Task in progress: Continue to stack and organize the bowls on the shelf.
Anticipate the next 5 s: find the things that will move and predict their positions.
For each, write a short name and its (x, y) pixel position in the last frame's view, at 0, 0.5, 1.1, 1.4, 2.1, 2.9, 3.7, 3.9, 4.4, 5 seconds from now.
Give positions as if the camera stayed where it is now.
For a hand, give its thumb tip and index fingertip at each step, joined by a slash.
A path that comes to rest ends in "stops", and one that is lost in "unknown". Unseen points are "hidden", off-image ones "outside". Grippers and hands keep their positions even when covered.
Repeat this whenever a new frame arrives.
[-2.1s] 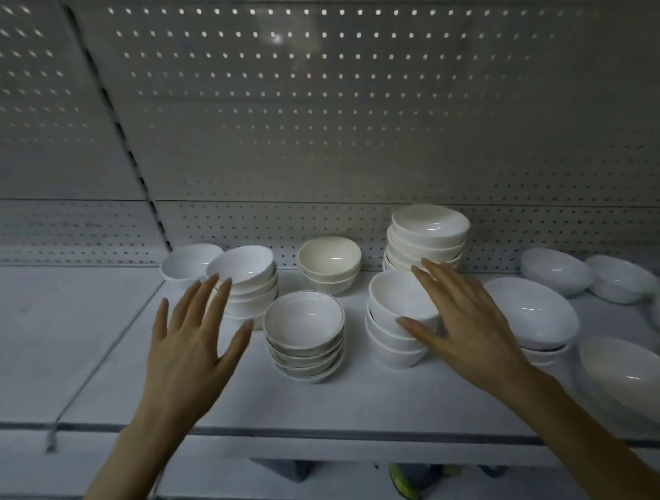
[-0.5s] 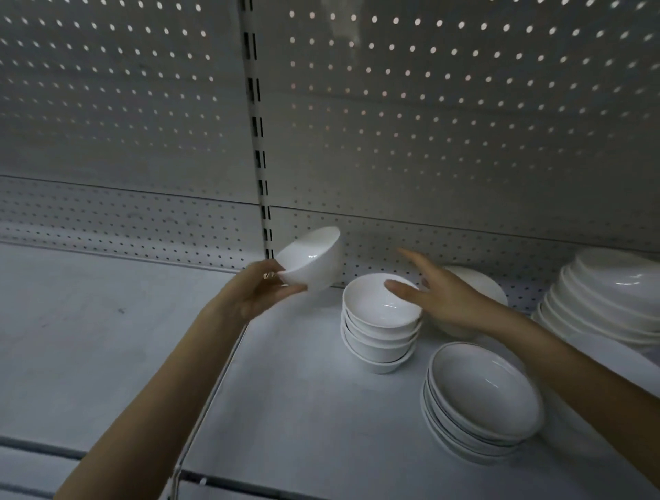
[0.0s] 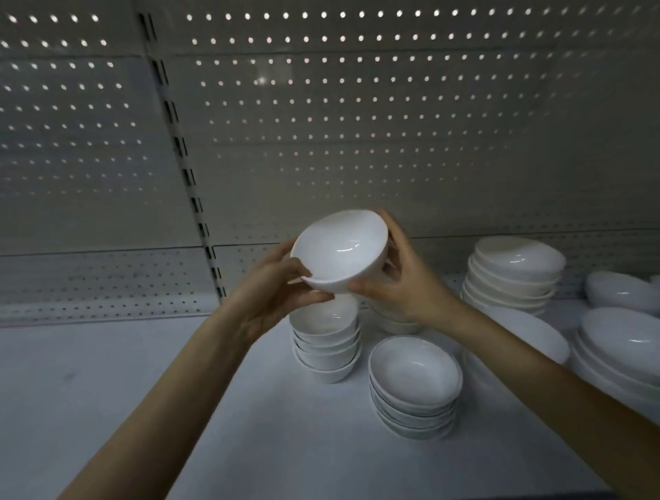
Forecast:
white bowl: (340, 250) (516, 289) outside outside (644, 331) (645, 321) stops
white bowl: (621, 292) (621, 292) (621, 292) (621, 292) (621, 292) (621, 292) (623, 291) (627, 295) (659, 269) (658, 288)
left hand: (315, 279)/(322, 242) (479, 296)/(485, 258) (649, 277)/(658, 271) (631, 308)/(626, 291) outside/(609, 307) outside/(618, 311) outside/(593, 314) outside/(599, 314) outside/(594, 315) outside/(585, 316)
right hand: (345, 287)/(368, 214) (543, 342)/(562, 264) outside outside outside outside (642, 317)/(642, 319) (650, 302)/(646, 297) outside outside

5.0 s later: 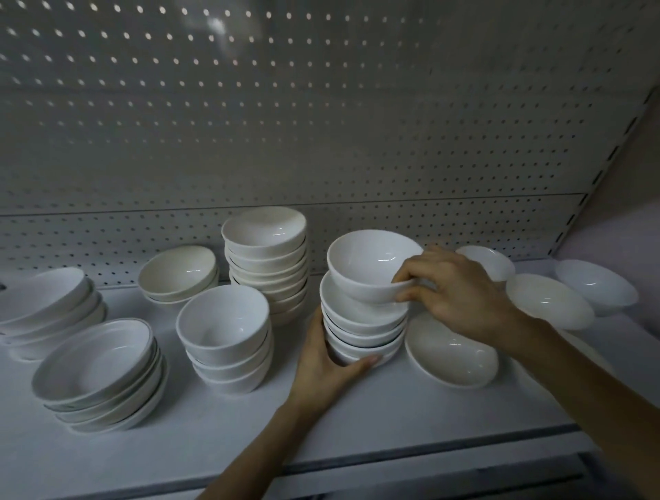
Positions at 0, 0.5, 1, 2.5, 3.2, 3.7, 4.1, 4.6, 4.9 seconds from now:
white bowl: (374, 265) (367, 284) stops
cream footed bowl: (549, 303) (549, 303) (549, 303) (506, 269) (331, 172) (265, 214) stops
right hand: (397, 296)/(395, 292) (395, 317)/(390, 314) (414, 305)/(406, 262) (523, 271)/(517, 260) (350, 173)/(336, 160) (287, 235)/(279, 237) (281, 233)/(267, 227) (277, 235)/(265, 223) (267, 243)/(259, 230)

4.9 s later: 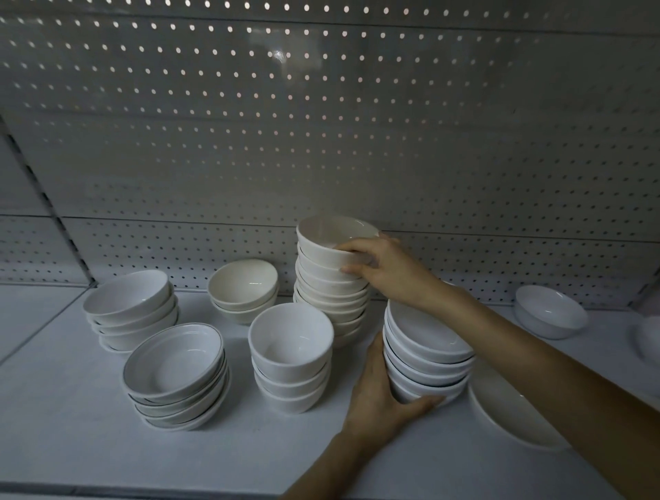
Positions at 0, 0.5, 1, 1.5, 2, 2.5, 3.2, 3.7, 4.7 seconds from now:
cream bowl: outside outside outside outside outside outside (582, 393) (547, 391) (549, 384)
left hand: (441, 394)/(392, 322) (441, 395)/(392, 322) (442, 394)/(394, 323) (441, 396)/(397, 325) (427, 434)/(392, 390) (515, 426)/(494, 387) (501, 399)/(499, 373) (516, 396)/(493, 361) (552, 422)/(504, 361)
right hand: (338, 267)/(330, 254) (334, 269)/(328, 247) (388, 261)/(387, 229) (503, 439)/(504, 428) (577, 452)/(596, 412) outside/(646, 479) (579, 433)/(572, 422) (565, 436)/(548, 422) (550, 430)/(568, 368)

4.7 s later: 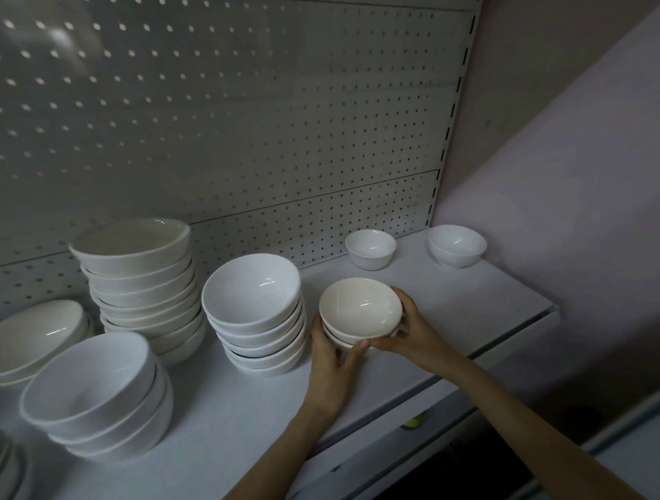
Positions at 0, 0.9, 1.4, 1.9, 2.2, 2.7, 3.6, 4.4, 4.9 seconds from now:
white footed bowl: (456, 245) (455, 244) (441, 263) (386, 213) (289, 213) (247, 257) (251, 273) stops
small white rimmed bowl: (370, 248) (370, 248) (370, 248) (370, 248) (370, 248) (370, 248) (370, 248) (375, 253) (380, 238)
left hand: (369, 338)/(331, 305) (376, 330)/(336, 299) (375, 330)/(338, 294) (376, 330)/(333, 298) (374, 326)/(332, 296) (364, 347)/(328, 318) (258, 293)/(209, 253) (270, 297)/(212, 248) (262, 297)/(211, 248)
right hand: (366, 345)/(376, 290) (443, 265)/(447, 252) (454, 276)/(449, 268) (406, 227)/(407, 216) (316, 230)/(308, 210) (286, 263)/(271, 258) (288, 281)/(280, 267) (370, 276)/(375, 274) (389, 251)/(387, 243)

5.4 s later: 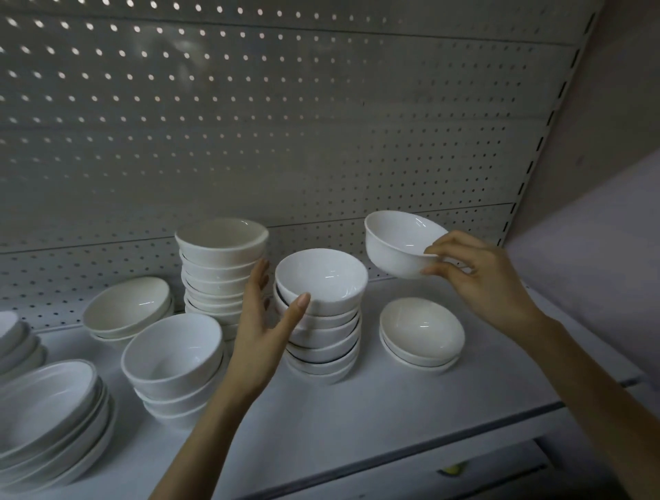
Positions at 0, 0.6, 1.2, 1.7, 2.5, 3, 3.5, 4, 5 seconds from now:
small white rimmed bowl: (406, 244) (229, 304) outside outside outside outside outside outside outside
stack of small white bowls: (18, 345) (18, 345) (18, 345) (18, 345) (18, 345) outside outside outside outside
left hand: (309, 301)/(268, 253) (231, 344)/(189, 258) outside outside outside outside outside outside (80, 317)/(91, 296)
right hand: (425, 269)/(420, 256) (271, 321)/(278, 317) outside/(45, 325) outside outside outside outside/(10, 280) (77, 283)/(94, 279) (139, 305)/(140, 291)

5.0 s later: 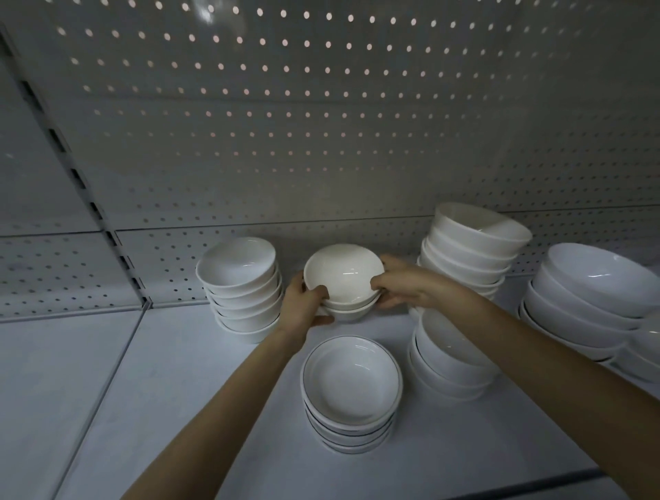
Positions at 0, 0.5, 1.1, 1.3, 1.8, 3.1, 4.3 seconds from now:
pair of nested cream bowls: (343, 280) (364, 251) (492, 186) (525, 170) (500, 199) (492, 215) (487, 212)
left hand: (322, 293)/(317, 272) (337, 271)/(339, 246) (472, 213)/(454, 147) (511, 193)/(479, 138) (487, 222)/(475, 179) (489, 243)/(467, 199) (481, 219)/(441, 191)
right hand: (373, 286)/(361, 271) (375, 297)/(387, 222) (522, 214)/(518, 162) (556, 204)/(548, 147) (507, 229)/(519, 182) (513, 226)/(507, 199) (546, 235)/(560, 188)

